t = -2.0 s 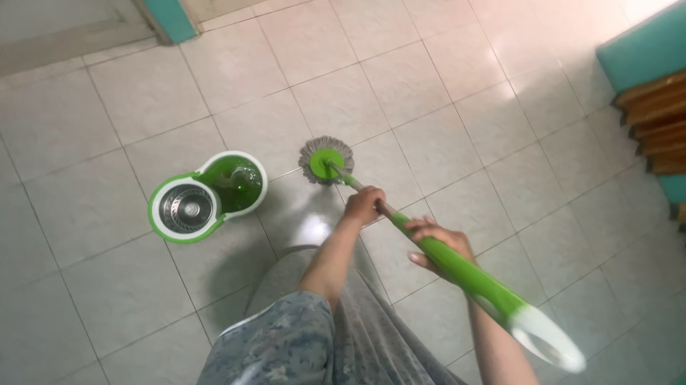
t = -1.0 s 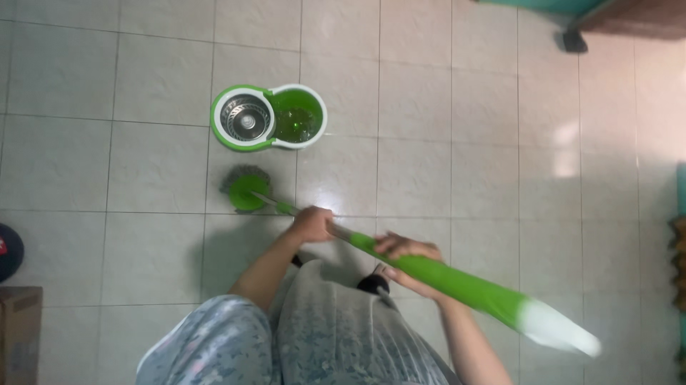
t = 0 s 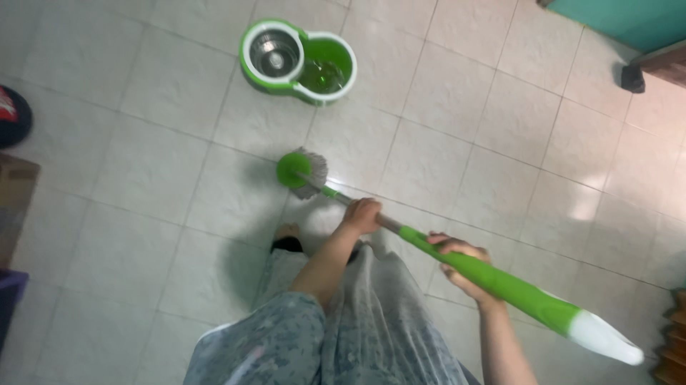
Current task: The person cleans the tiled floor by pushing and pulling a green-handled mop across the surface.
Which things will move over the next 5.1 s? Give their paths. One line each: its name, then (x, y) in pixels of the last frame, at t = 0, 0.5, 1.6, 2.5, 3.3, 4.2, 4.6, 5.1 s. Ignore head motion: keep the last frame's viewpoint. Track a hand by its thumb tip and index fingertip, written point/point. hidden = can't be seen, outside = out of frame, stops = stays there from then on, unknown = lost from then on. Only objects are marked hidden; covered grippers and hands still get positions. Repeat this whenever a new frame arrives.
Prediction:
green-handled spin mop: (401, 230) (330, 217) (387, 248) (281, 205) (435, 308) (265, 262) (419, 312) (454, 353)
left hand: (380, 217)/(376, 214) (317, 204)/(312, 200) (373, 229)/(367, 222) (288, 206)/(280, 191) (423, 293)/(417, 279) (268, 250)/(269, 235) (405, 292)/(406, 284) (438, 332)/(436, 322)
right hand: (441, 264)/(440, 255) (358, 260)/(357, 244) (440, 320)/(441, 288) (302, 250)/(301, 233) (483, 382)/(483, 366) (285, 320)/(284, 302) outside/(466, 375) outside

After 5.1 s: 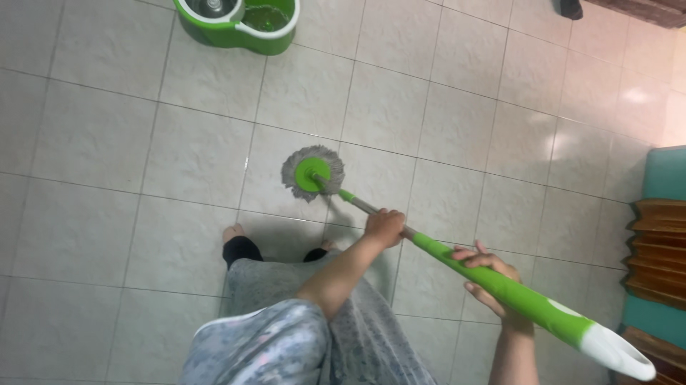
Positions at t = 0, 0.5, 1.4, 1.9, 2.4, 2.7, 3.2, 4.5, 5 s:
green-handled spin mop: (415, 236) (250, 203) (355, 240) (421, 276) (232, 236) (153, 223) (283, 281) (159, 267) (284, 316)
left hand: (402, 234)/(399, 226) (257, 207)/(249, 199) (354, 238)/(347, 229) (416, 271)/(410, 261) (244, 237)/(237, 229) (173, 222)/(168, 213) (293, 273)/(287, 262) (176, 257)/(171, 247) (292, 302)/(283, 284)
right hand: (466, 284)/(468, 268) (271, 232)/(270, 218) (396, 284)/(396, 272) (463, 334)/(465, 321) (249, 275)/(245, 260) (149, 258)/(153, 234) (305, 336)/(307, 321) (151, 305)/(156, 286) (300, 376)/(302, 357)

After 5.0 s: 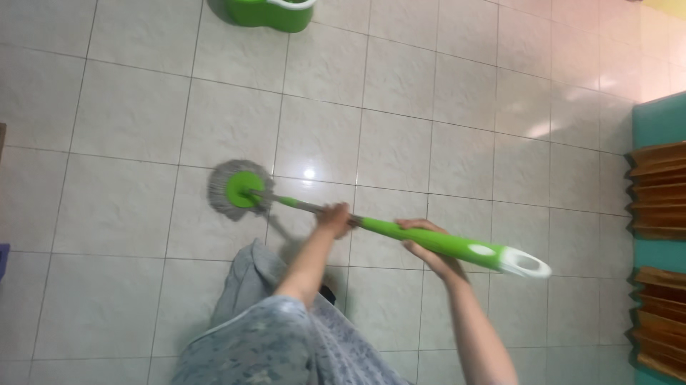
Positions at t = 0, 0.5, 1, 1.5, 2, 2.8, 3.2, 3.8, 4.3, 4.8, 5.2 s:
green-handled spin mop: (362, 222) (471, 277) (333, 257) (243, 252) (378, 255) (443, 278) (316, 262) (253, 270) (416, 293) (409, 286) (278, 256)
left hand: (356, 226)/(345, 213) (448, 274)/(447, 262) (327, 255)/(320, 249) (241, 252)/(237, 245) (358, 251)/(356, 244) (415, 270)/(415, 267) (308, 264)/(300, 255) (255, 271)/(247, 257) (406, 290)/(402, 281) (401, 280)/(397, 271) (286, 259)/(276, 249)
right hand: (404, 242)/(402, 229) (523, 310)/(525, 297) (371, 290)/(368, 274) (271, 282)/(268, 263) (428, 290)/(425, 270) (493, 319)/(493, 297) (354, 299)/(350, 275) (287, 300)/(276, 278) (466, 339)/(463, 318) (456, 326)/(451, 305) (313, 289)/(304, 270)

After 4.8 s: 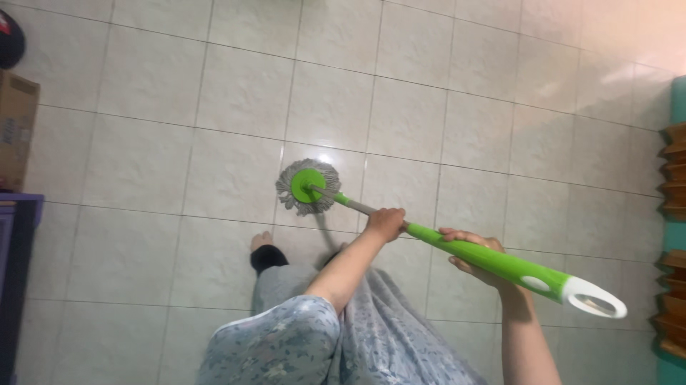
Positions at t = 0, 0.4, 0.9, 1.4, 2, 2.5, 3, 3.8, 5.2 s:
green-handled spin mop: (408, 228) (280, 194) (259, 173) (403, 195) (443, 209) (288, 191) (245, 186) (461, 223) (253, 171)
left hand: (403, 228)/(399, 220) (290, 204)/(281, 194) (267, 184)/(254, 165) (400, 205)/(391, 193) (433, 215)/(430, 205) (289, 199)/(285, 190) (253, 195)/(245, 183) (449, 229)/(446, 218) (261, 183)/(254, 172)
right hand: (451, 259)/(446, 238) (310, 218)/(302, 198) (277, 180)/(279, 168) (447, 210)/(447, 199) (488, 225)/(486, 214) (313, 205)/(308, 190) (263, 201)/(257, 183) (511, 251)/(507, 231) (269, 179)/(268, 169)

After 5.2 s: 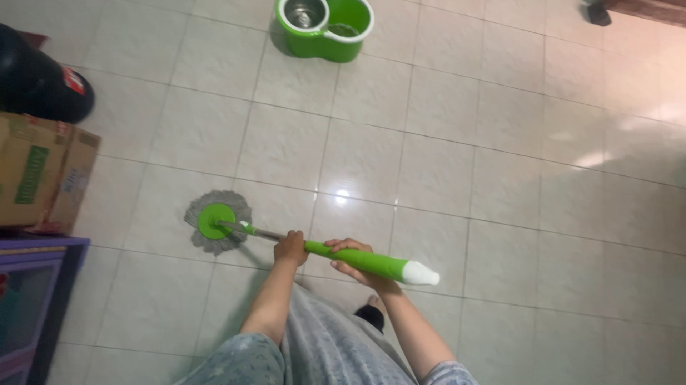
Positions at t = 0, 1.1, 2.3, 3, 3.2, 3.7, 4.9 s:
green-handled spin mop: (308, 245) (480, 297) (347, 254) (511, 289) (485, 275) (343, 237) (502, 313)
left hand: (309, 250)/(302, 239) (465, 295)/(465, 288) (341, 257)/(341, 247) (497, 287)/(495, 279) (471, 274)/(470, 268) (345, 242)/(339, 231) (491, 314)/(482, 301)
right hand: (332, 264)/(331, 252) (533, 337)/(529, 322) (378, 284)/(372, 265) (568, 319)/(564, 304) (536, 299)/(532, 287) (374, 254)/(370, 241) (560, 359)/(557, 339)

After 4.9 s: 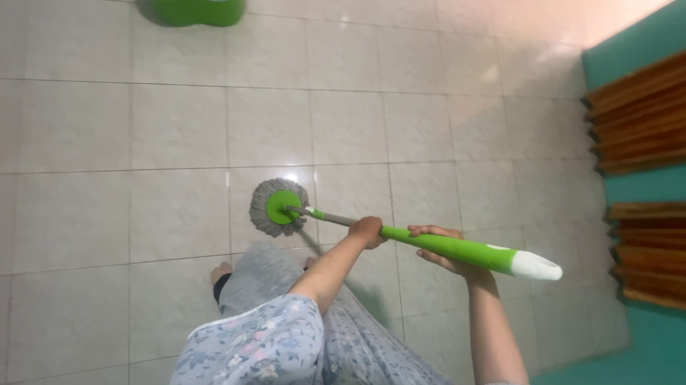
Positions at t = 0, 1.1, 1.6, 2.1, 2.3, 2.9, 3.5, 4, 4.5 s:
green-handled spin mop: (384, 231) (204, 208) (197, 210) (325, 219) (347, 219) (320, 203) (217, 197) (273, 200) (394, 195)
left hand: (386, 238)/(379, 229) (221, 217)/(212, 205) (212, 217)/(203, 205) (392, 323)/(433, 305) outside outside (211, 218)/(204, 191) (278, 205)/(274, 199) (390, 203)/(384, 196)
right hand: (418, 253)/(414, 237) (225, 222)/(210, 207) (217, 225)/(205, 208) (380, 222)/(365, 211) (383, 236)/(377, 219) (354, 214)/(349, 199) (235, 213)/(230, 198) (299, 216)/(291, 200) (429, 199)/(429, 187)

